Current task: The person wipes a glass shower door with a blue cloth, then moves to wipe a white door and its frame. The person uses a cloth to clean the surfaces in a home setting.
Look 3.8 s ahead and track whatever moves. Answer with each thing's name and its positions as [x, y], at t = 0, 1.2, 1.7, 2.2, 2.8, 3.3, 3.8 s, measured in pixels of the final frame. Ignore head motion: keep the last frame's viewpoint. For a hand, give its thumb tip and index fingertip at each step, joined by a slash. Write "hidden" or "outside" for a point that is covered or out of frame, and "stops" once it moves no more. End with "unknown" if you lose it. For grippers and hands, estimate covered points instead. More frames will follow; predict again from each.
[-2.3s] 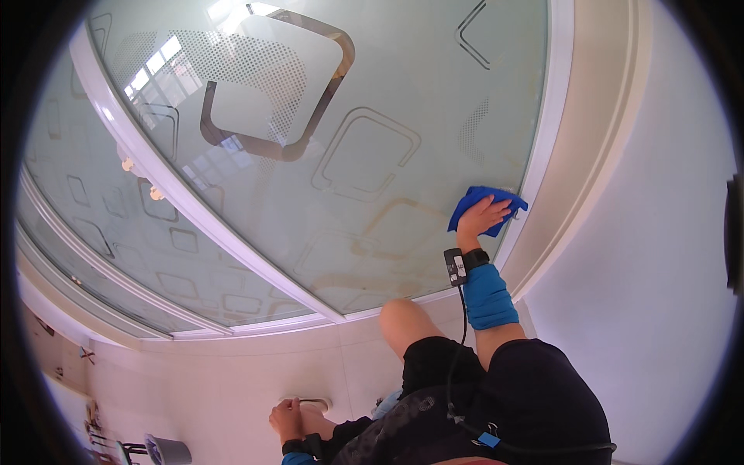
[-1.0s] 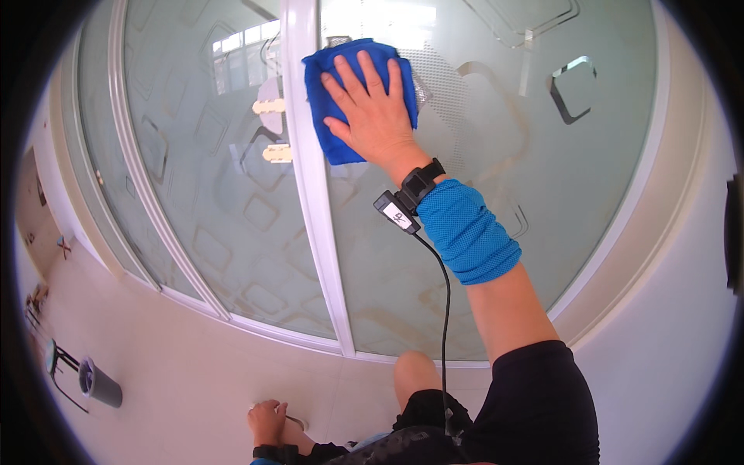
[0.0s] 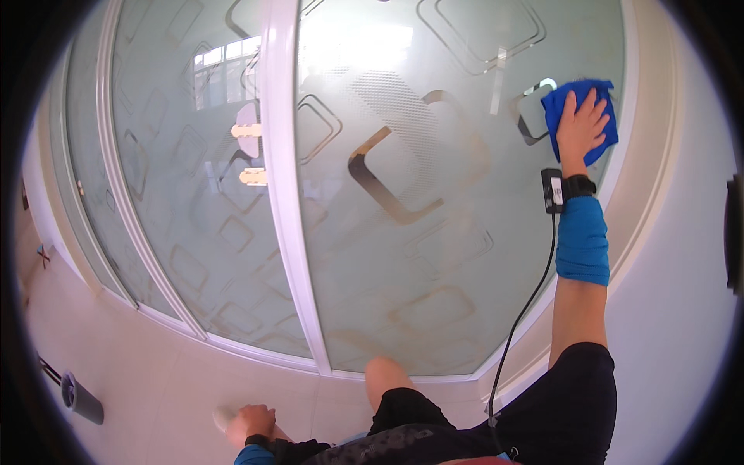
blue cleaning cloth with gray backing: [580, 121] [388, 102] [539, 190] [330, 133] [285, 240] [337, 318] [469, 328]
left hand: [271, 411]/[262, 414] [261, 412]/[255, 416] [267, 414]/[262, 417] [255, 430]/[249, 433] [237, 433]/[235, 435] [237, 426]/[234, 428] [249, 416]/[247, 418]
right hand: [567, 96]/[593, 90] [353, 110]/[362, 65] [525, 167]/[553, 163] [310, 142]/[305, 116] [278, 257]/[258, 237] [346, 321]/[321, 314] [477, 323]/[454, 330]

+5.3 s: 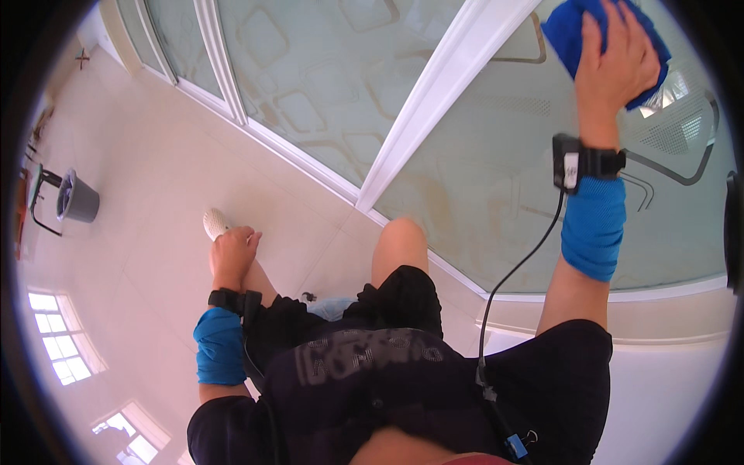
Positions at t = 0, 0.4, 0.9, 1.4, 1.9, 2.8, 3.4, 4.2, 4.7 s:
blue cleaning cloth with gray backing: [606, 49] [445, 79] [400, 135] outside [366, 42] outside outside [269, 11] hidden
left hand: [256, 233]/[249, 235] [221, 228]/[218, 231] [213, 205]/[209, 207] [206, 181]/[203, 183] [175, 176]/[171, 180] [166, 142]/[163, 146] [162, 123]/[161, 128] [157, 128]/[152, 136] [152, 128]/[143, 134]
right hand: [586, 13]/outside [428, 92]/[416, 65] [409, 145]/[385, 129] outside [352, 53]/[350, 24] unknown

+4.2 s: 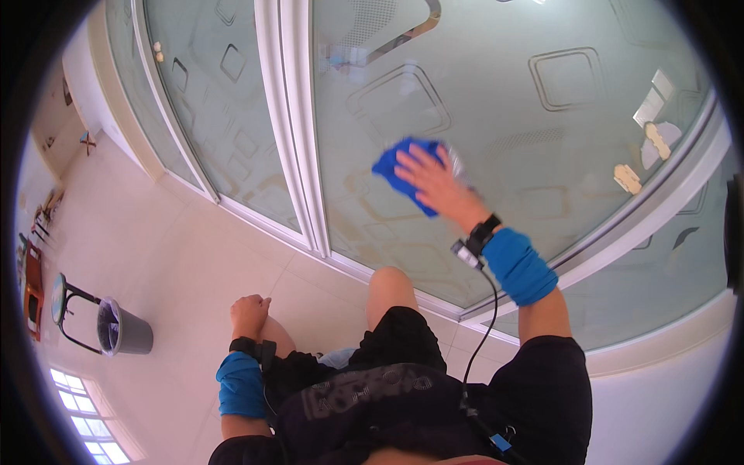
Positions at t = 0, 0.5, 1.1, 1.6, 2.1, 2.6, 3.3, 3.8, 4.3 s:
blue cleaning cloth with gray backing: [415, 174] [627, 27] [369, 106] [366, 199] outside [290, 42] [325, 190] [329, 37] [345, 139]
left hand: [268, 300]/[261, 305] [257, 297]/[241, 300] [240, 309]/[229, 314] [236, 314]/[225, 319] [228, 303]/[217, 309] [211, 302]/[203, 311] [214, 291]/[205, 299] [211, 268]/[204, 275] [208, 260]/[201, 267]

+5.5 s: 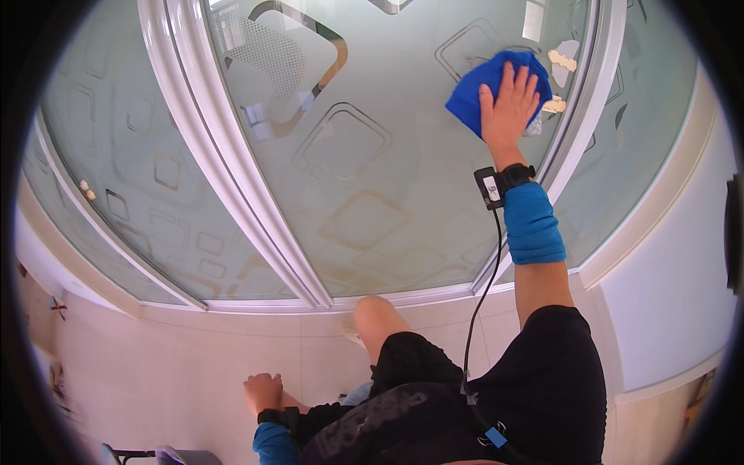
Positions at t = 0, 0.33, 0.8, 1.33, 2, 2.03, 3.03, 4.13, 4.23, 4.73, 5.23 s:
blue cleaning cloth with gray backing: [500, 94] [485, 138] [315, 175] [442, 163] [442, 202] [432, 203] [492, 197] [542, 225] [558, 209] [623, 99] [658, 130]
left hand: [277, 376]/[267, 385] [274, 384]/[267, 394] [272, 392]/[267, 403] [289, 404]/[283, 413] [294, 413]/[291, 419] [294, 413]/[291, 419] [327, 405]/[321, 410] [391, 374]/[384, 379] [392, 371]/[386, 377] [406, 364]/[395, 372] [429, 364]/[420, 372]
right hand: [480, 86]/[507, 64] [460, 125]/[485, 110] [308, 193]/[287, 171] [421, 176]/[424, 151] [421, 212]/[430, 197] [412, 214]/[417, 198] [484, 206]/[475, 193] [531, 231]/[538, 219] [546, 209]/[554, 199] [616, 94]/[626, 79] [653, 122]/[661, 113]

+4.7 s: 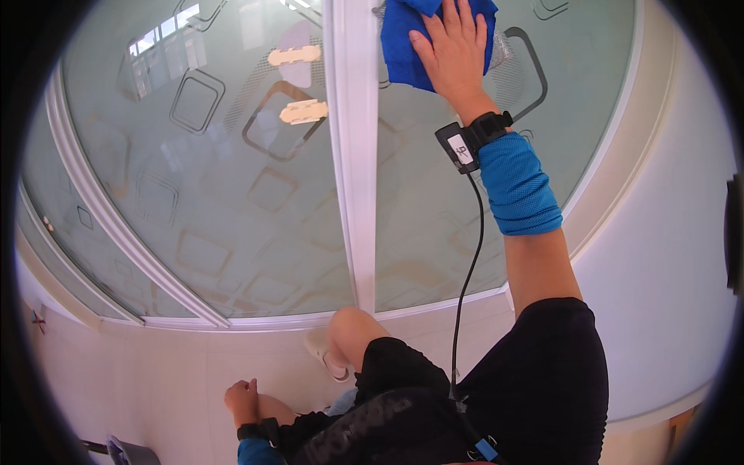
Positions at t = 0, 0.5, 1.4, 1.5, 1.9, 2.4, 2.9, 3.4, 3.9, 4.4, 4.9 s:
blue cleaning cloth with gray backing: [437, 41] [561, 79] [534, 108] [493, 102] [404, 175] [525, 147] [538, 197] [400, 227] [472, 219] [522, 236] [423, 262]
left hand: [253, 380]/[248, 387] [278, 384]/[271, 391] [315, 380]/[307, 385] [314, 380]/[306, 385] [314, 375]/[307, 380] [317, 371]/[311, 377] [318, 377]/[312, 383] [316, 380]/[310, 386] [314, 373]/[307, 379] [326, 373]/[319, 379] [309, 379]/[302, 384]
right hand: [420, 38]/[431, 10] [549, 69]/[564, 55] [514, 102]/[527, 87] [469, 105]/[482, 91] [390, 188]/[389, 170] [506, 144]/[518, 136] [531, 186]/[548, 177] [389, 238]/[387, 223] [457, 227]/[470, 220] [527, 226]/[535, 229] [420, 264]/[430, 258]

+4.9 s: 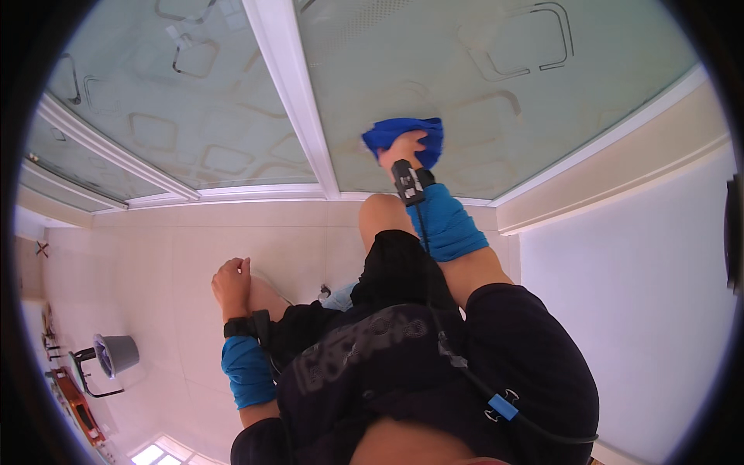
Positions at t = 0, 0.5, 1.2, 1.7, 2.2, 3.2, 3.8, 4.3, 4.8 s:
blue cleaning cloth with gray backing: [403, 139] [370, 128] [561, 122] [617, 76] [579, 120] hidden hidden hidden hidden
left hand: [246, 260]/[242, 265] [234, 256]/[230, 261] [264, 230]/[257, 235] [289, 217]/[283, 221] [249, 223]/[244, 229] [281, 218]/[274, 223] stops
right hand: [398, 141]/[413, 137] [331, 132]/[349, 114] [556, 98]/[571, 111] [601, 60]/[627, 61] [588, 101]/[601, 121] unknown

